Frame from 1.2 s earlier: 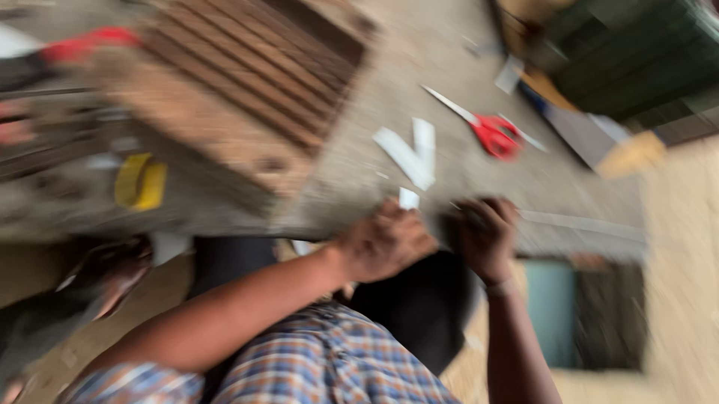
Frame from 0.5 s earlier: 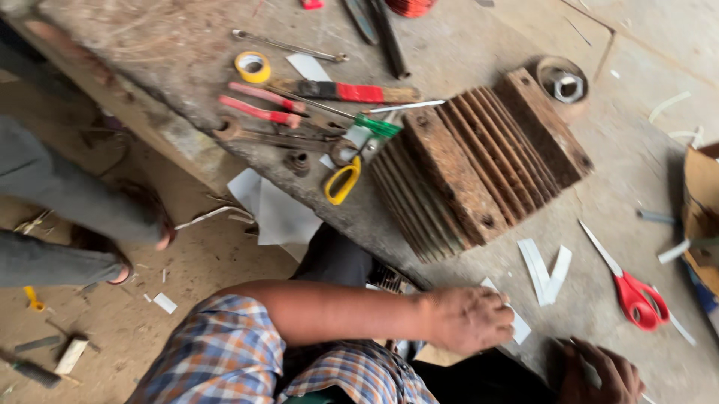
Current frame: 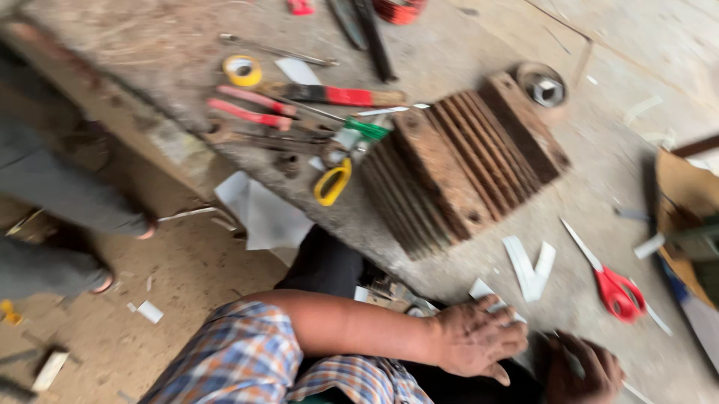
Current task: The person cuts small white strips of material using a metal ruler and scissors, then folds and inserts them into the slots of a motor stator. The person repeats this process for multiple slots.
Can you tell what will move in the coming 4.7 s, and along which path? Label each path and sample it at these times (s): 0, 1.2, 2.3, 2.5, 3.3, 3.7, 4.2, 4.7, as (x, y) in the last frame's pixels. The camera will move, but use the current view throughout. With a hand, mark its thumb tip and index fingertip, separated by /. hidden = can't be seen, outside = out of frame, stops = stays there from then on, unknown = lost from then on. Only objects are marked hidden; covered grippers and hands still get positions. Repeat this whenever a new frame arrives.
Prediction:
small white insulation strip: (494, 301) (523, 324) (453, 352) (460, 322) (438, 240) hidden hidden hidden
long metal ruler: (636, 394) (662, 394) (635, 380) stops
left hand: (513, 387)/(526, 339) (500, 351)/(530, 339) (456, 356)/(454, 351) (460, 331)/(467, 310) (403, 323)/(406, 314) (374, 269)/(377, 258) (365, 124)/(389, 101) (382, 122)/(413, 112)
right hand: (551, 338)/(558, 332) (542, 328)/(548, 313) (471, 347)/(462, 346) (464, 345)/(459, 329) (437, 248)/(444, 245) (435, 240)/(436, 242) (432, 231)/(435, 235) (427, 242)/(441, 239)

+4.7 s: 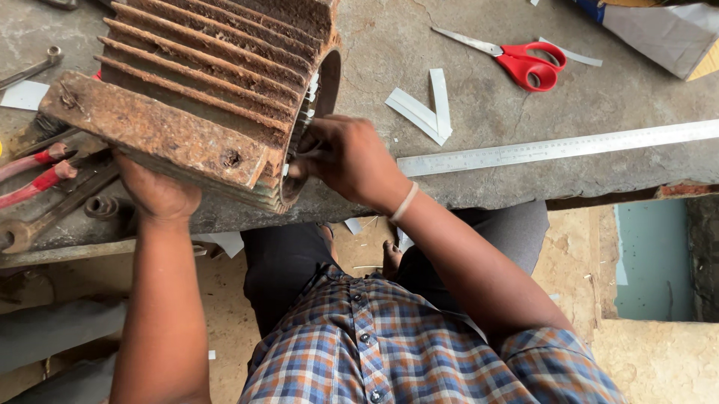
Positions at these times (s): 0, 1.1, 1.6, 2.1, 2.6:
left hand: (91, 101)/(138, 49) (110, 91)/(147, 47) (116, 97)/(150, 58) (119, 100)/(151, 63) (108, 102)/(132, 69)
right hand: (294, 170)/(309, 153) (309, 160)/(311, 149) (311, 159)/(325, 143) (303, 154)/(321, 143) (324, 149)/(329, 134)

